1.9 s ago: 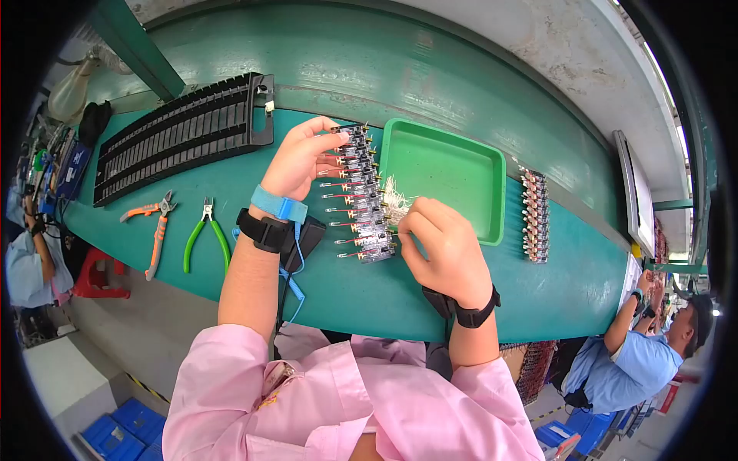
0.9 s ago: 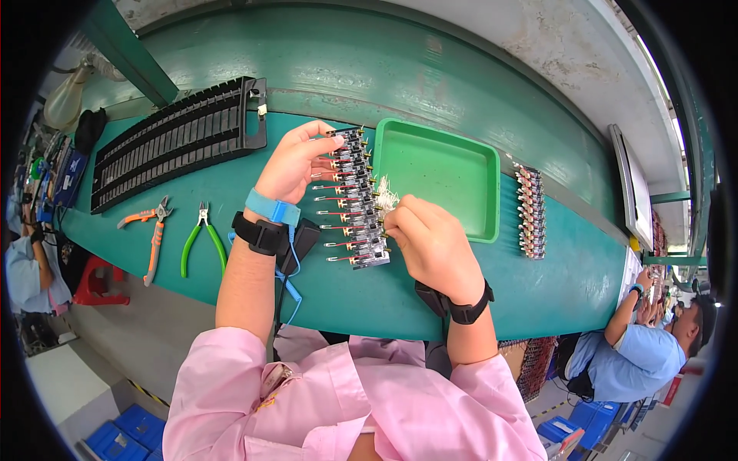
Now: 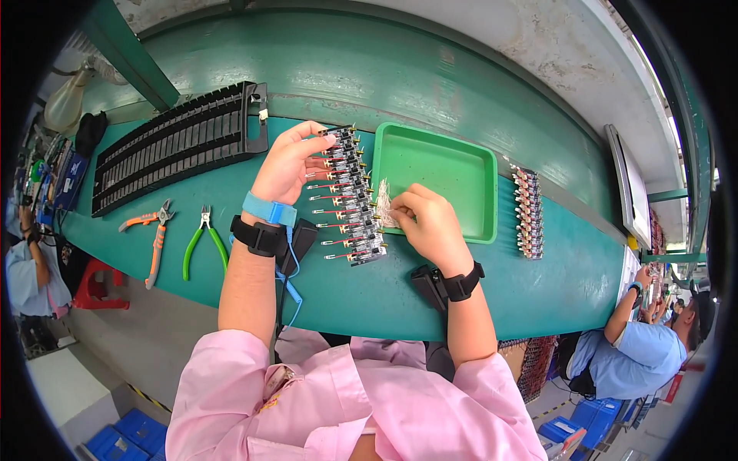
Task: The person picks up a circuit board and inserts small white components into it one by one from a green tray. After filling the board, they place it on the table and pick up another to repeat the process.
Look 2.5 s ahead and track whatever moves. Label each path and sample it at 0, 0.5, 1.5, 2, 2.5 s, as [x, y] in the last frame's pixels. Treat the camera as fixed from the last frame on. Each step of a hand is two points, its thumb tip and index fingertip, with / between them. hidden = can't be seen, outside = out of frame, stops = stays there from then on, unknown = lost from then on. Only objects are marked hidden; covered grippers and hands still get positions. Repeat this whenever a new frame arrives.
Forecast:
right hand: [398, 214]/[400, 207] [408, 209]/[406, 206] [411, 242]/[410, 239] unknown

